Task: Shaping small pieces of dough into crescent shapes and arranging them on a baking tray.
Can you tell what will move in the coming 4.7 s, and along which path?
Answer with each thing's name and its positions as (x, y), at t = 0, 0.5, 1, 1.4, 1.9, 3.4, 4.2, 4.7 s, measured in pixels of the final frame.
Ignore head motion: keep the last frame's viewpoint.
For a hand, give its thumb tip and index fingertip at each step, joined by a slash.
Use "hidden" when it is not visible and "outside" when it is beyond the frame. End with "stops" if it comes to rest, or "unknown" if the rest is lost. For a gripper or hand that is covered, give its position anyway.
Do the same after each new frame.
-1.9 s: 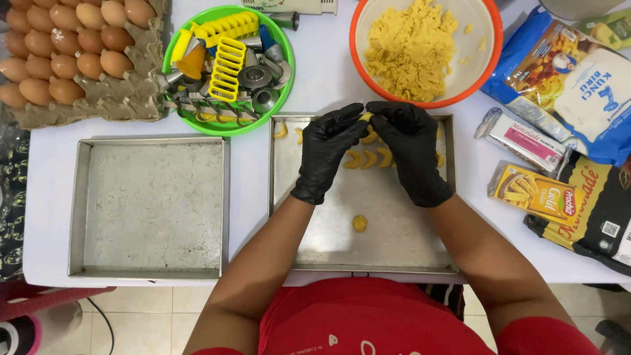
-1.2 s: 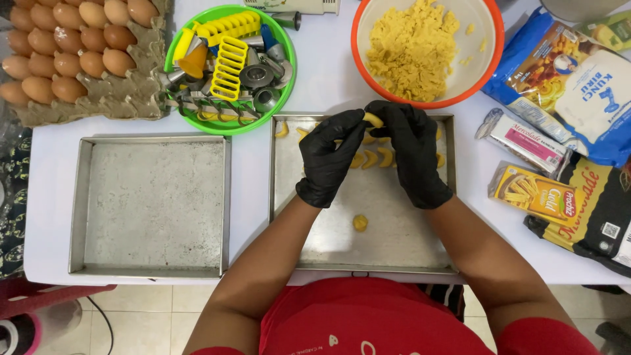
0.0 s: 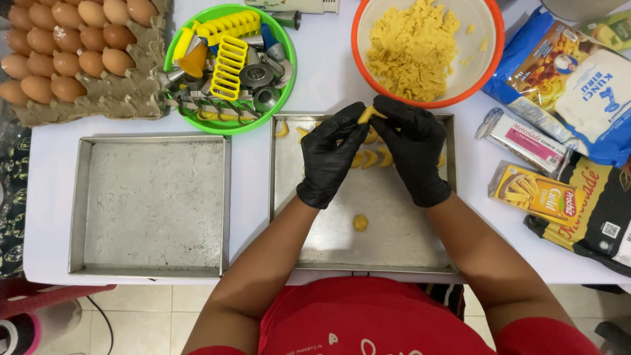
small yellow dough crescent: (370, 113) (371, 115) (362, 113) (362, 113) (363, 114) (364, 127) (358, 115) (362, 114)
left hand: (369, 126)/(356, 111) (367, 124)/(358, 111) (359, 117)/(356, 99) (360, 119)/(354, 103) (363, 119)/(355, 107) (360, 120)/(358, 112) (352, 114)/(350, 103) (356, 116)/(355, 101)
right hand: (367, 119)/(380, 105) (372, 113)/(383, 102) (363, 120)/(371, 114) (364, 124)/(372, 115) (360, 127)/(369, 116) (364, 124)/(367, 115) (361, 131)/(371, 116) (369, 117)/(374, 110)

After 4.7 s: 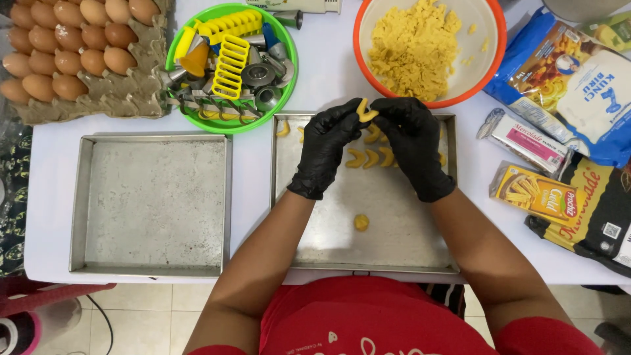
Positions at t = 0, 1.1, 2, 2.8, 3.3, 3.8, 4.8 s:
small yellow dough crescent: (364, 113) (376, 120) (371, 118) (370, 119) (368, 122) (368, 124) (364, 119)
left hand: (358, 115)/(357, 100) (374, 123)/(369, 110) (363, 120)/(358, 105) (367, 122)/(363, 107) (363, 120)/(362, 110) (361, 122)/(361, 112) (356, 117)/(355, 103)
right hand: (371, 116)/(376, 109) (383, 106)/(380, 98) (385, 110)/(374, 96) (372, 119)/(376, 103) (367, 121)/(373, 104) (367, 121)/(371, 110) (364, 129)/(374, 120)

